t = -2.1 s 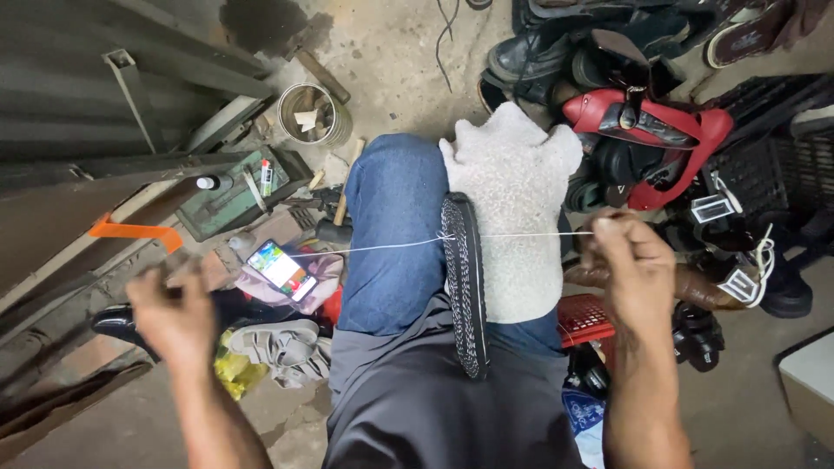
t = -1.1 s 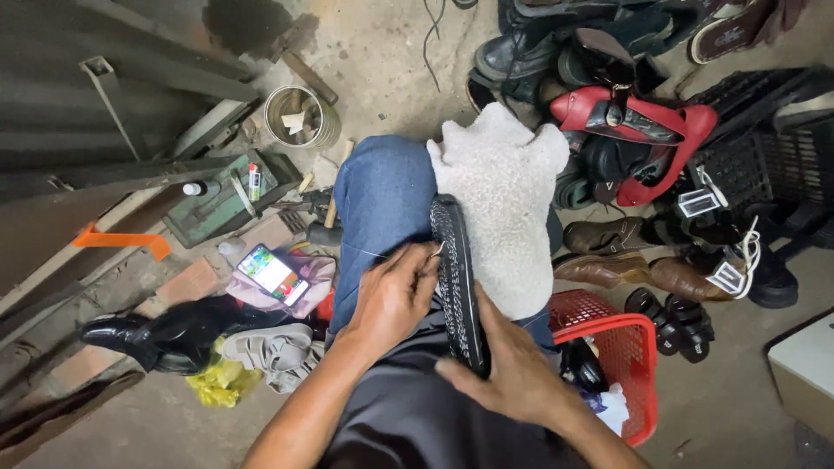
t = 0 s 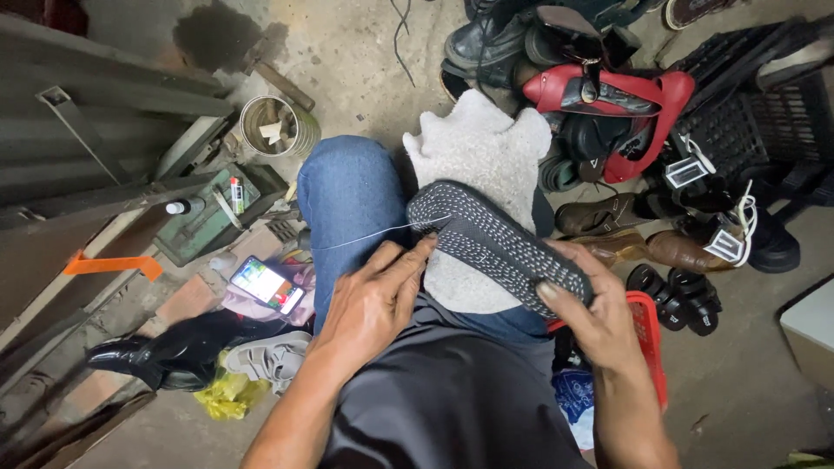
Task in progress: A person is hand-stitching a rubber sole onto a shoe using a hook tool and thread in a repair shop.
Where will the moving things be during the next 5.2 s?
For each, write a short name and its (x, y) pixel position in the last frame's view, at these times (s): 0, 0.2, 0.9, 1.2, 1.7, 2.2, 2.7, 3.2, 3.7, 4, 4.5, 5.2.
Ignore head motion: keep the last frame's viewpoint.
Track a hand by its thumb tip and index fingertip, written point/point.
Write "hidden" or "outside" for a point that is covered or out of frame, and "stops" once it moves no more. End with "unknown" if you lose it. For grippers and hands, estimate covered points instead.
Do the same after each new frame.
black rubber sole with white stitching: (499, 246) (509, 239) (455, 275) (413, 291) (420, 290) (427, 278) (427, 280) (426, 278) (437, 278) (437, 279) (440, 278) (442, 284)
hook stitching awl: (434, 233) (436, 228) hidden hidden hidden (407, 242) (327, 278) (391, 275) (401, 272) (391, 278) (149, 316) (411, 273)
white thread: (388, 231) (388, 231) (418, 237) (430, 240) (432, 242) (434, 244) (379, 245) (377, 245) (404, 242) (406, 244) (401, 243) (348, 257)
left hand: (415, 267)/(439, 246) (416, 263)/(440, 242) (396, 243)/(426, 232) (383, 255)/(400, 254) (394, 256)/(393, 262) (405, 254)/(399, 252) (362, 282)/(331, 292) (401, 271)/(401, 273) (398, 253)/(385, 267) (407, 270)/(403, 275) (163, 294)/(151, 301) (419, 267)/(425, 266)
right hand: (536, 286)/(534, 255) (514, 292)/(514, 261) (435, 307)/(452, 249) (489, 269)/(493, 250) (451, 294)/(439, 292) (445, 260)/(432, 217) (446, 277)/(437, 287) (411, 312)/(437, 241) (442, 296)/(441, 266) (447, 293)/(456, 294) (584, 219)/(578, 247) (469, 298)/(450, 291)

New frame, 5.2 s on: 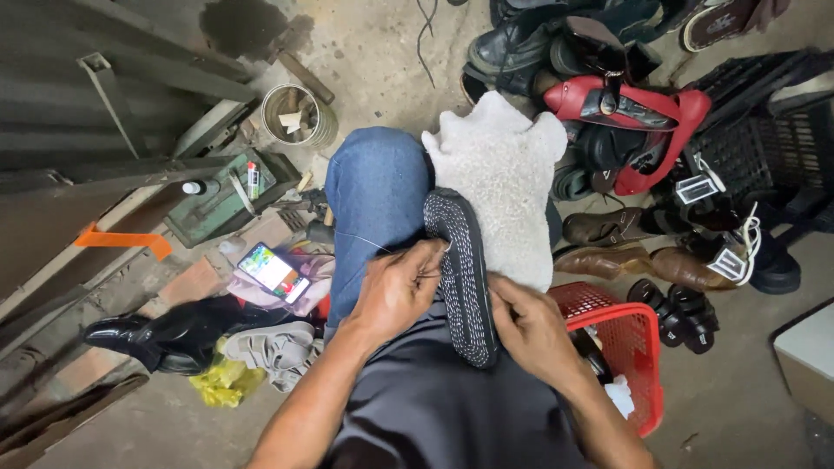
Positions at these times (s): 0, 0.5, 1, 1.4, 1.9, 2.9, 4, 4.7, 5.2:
black rubber sole with white stitching: (461, 275) (483, 247) (513, 241) (517, 242) (520, 243) (483, 272) (441, 270) stops
hook stitching awl: (431, 262) (435, 240) (466, 233) (469, 229) (474, 226) (495, 242) (449, 234) (351, 264) (385, 264)
white thread: (369, 242) (406, 233) (406, 233) (406, 233) (406, 233) (406, 233) (458, 237) (397, 237) (411, 230)
left hand: (440, 257)/(446, 256) (430, 260)/(439, 235) (449, 265)/(468, 246) (450, 259)/(469, 243) (453, 256)/(474, 242) (436, 238)/(466, 239) (421, 241)/(422, 246) (383, 276)/(347, 280) (404, 259)/(401, 229)
right hand: (488, 290)/(469, 282) (506, 313)/(512, 277) (574, 266)/(574, 260) (579, 267)/(580, 258) (583, 266)/(584, 258) (478, 299)/(493, 256) (478, 255)/(462, 247) (465, 263)/(456, 261) (421, 323)/(447, 234)

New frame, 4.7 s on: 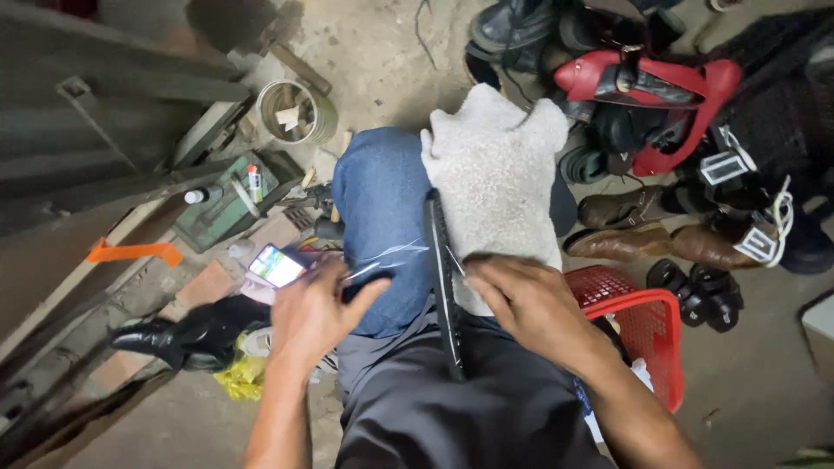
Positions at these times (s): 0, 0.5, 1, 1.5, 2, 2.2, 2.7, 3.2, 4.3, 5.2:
black rubber sole with white stitching: (443, 283) (444, 281) (456, 280) (460, 277) (461, 278) (462, 278) (465, 284) (509, 249) (518, 257) (424, 280)
hook stitching awl: (354, 276) (388, 275) (429, 280) (379, 301) (228, 292) (370, 286) (432, 270) (442, 249) (462, 233) (444, 232)
white thread: (399, 251) (413, 243) (415, 253) (428, 264) (420, 260) (399, 266) (380, 263) (380, 263) (380, 263) (495, 235)
left hand: (388, 288)/(351, 292) (408, 269)/(403, 239) (425, 280)/(414, 294) (402, 304)/(397, 310) (248, 270)/(235, 270) (394, 268)/(386, 237) (428, 267)/(447, 266) (430, 283)/(444, 250) (426, 260)/(460, 245) (401, 246)/(416, 243)
right hand: (470, 278)/(461, 275) (426, 341)/(450, 247) (451, 302)/(460, 250) (462, 291)/(470, 262) (589, 240)/(586, 270) (583, 257)/(569, 283) (488, 317)/(480, 278) (553, 286)/(554, 263) (512, 292)/(512, 272) (471, 244)/(476, 223)

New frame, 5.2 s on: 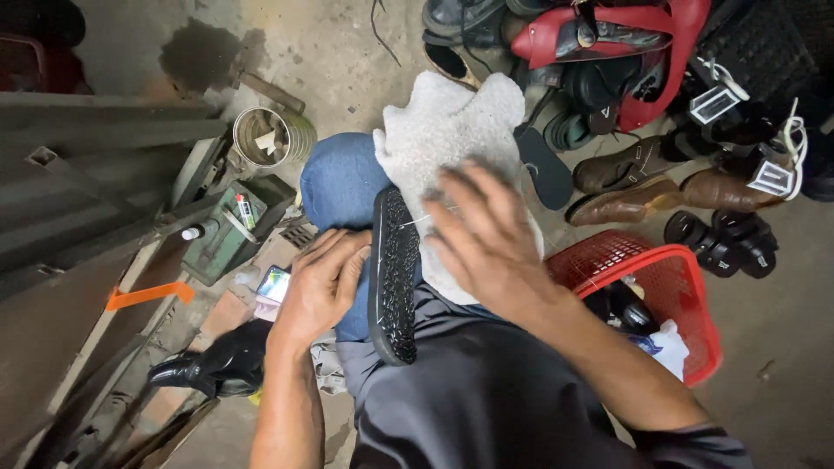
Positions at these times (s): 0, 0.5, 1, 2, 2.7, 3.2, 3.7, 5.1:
black rubber sole with white stitching: (394, 275) (400, 277) (384, 271) (384, 277) (468, 243) (460, 249) (458, 248) (421, 251)
hook stitching awl: (407, 224) (408, 228) (397, 227) (328, 285) (388, 269) (401, 271) (410, 246) (385, 262)
white thread: (421, 219) (404, 233) (401, 228) (387, 247) (354, 247) (375, 244) (398, 227) (310, 254)
left hand: (365, 246)/(381, 240) (379, 245)/(390, 248) (362, 240)/(366, 254) (370, 285)/(343, 275) (407, 255)/(403, 255) (428, 260)/(429, 263) (412, 235)/(412, 239) (398, 251)/(404, 235)
right hand: (432, 231)/(431, 209) (426, 238)/(408, 230) (426, 235)/(409, 198) (435, 334)/(418, 271) (488, 272)/(497, 274) (474, 279)/(489, 284) (464, 282)/(484, 285) (469, 232)/(470, 251)

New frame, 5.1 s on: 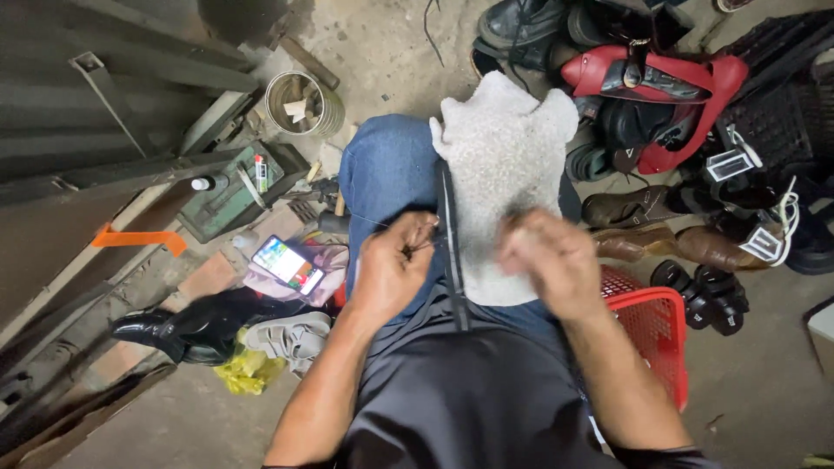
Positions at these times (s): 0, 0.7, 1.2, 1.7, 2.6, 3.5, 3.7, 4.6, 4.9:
black rubber sole with white stitching: (452, 245) (528, 220) (532, 219) (536, 222) (431, 255) (416, 255) (443, 258) (483, 245) (486, 243)
hook stitching awl: (413, 249) (454, 201) (497, 212) (494, 214) (449, 211) (344, 240) (352, 257) (445, 269) (429, 257)
white thread: (367, 220) (419, 217) (419, 217) (419, 217) (497, 206) (447, 226) (405, 227) (381, 232) (437, 241)
left hand: (429, 240)/(438, 226) (440, 230)/(448, 208) (475, 250)/(496, 226) (466, 252)/(495, 229) (418, 226)/(431, 226) (378, 254)/(343, 252) (389, 264)/(355, 262) (458, 266)/(456, 265) (438, 255)/(429, 264)
right hand: (518, 232)/(514, 251) (558, 249)/(556, 244) (576, 248)/(571, 246) (572, 248)/(564, 268) (514, 218)/(521, 201) (486, 237)/(477, 206) (481, 258)/(477, 272) (503, 289)/(501, 242) (508, 281)/(510, 290)

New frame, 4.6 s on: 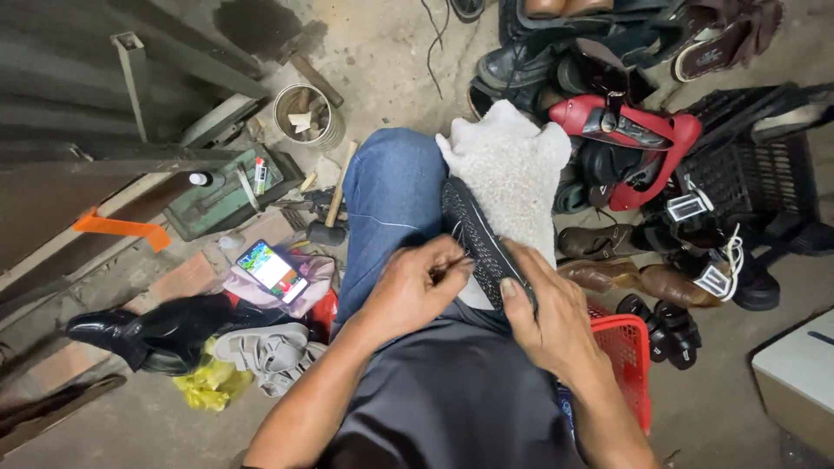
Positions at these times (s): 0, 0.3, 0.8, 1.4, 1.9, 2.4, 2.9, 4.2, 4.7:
black rubber sole with white stitching: (485, 246) (486, 246) (486, 248) (487, 246) (489, 244) (437, 259) (447, 258) (500, 238) (496, 235)
hook stitching awl: (448, 267) (433, 256) (408, 259) (403, 261) (438, 252) (234, 266) (411, 262) (464, 231) (481, 220)
white thread: (395, 224) (444, 238) (449, 243) (450, 239) (452, 228) (430, 229) (373, 235) (382, 236) (382, 236)
left hand: (461, 265)/(458, 264) (442, 254)/(431, 263) (432, 258)/(441, 253) (421, 259)/(432, 257) (453, 252)/(451, 244) (242, 261)/(228, 281) (425, 267)/(430, 246) (449, 250)/(461, 232) (454, 247)/(480, 229)
right hand: (505, 283)/(501, 245) (510, 277)/(507, 290) (503, 283)/(502, 283) (513, 281)/(516, 295) (517, 272)/(517, 288) (599, 232)/(603, 229) (471, 254)/(481, 267) (558, 255)/(550, 266) (564, 246)/(548, 260)

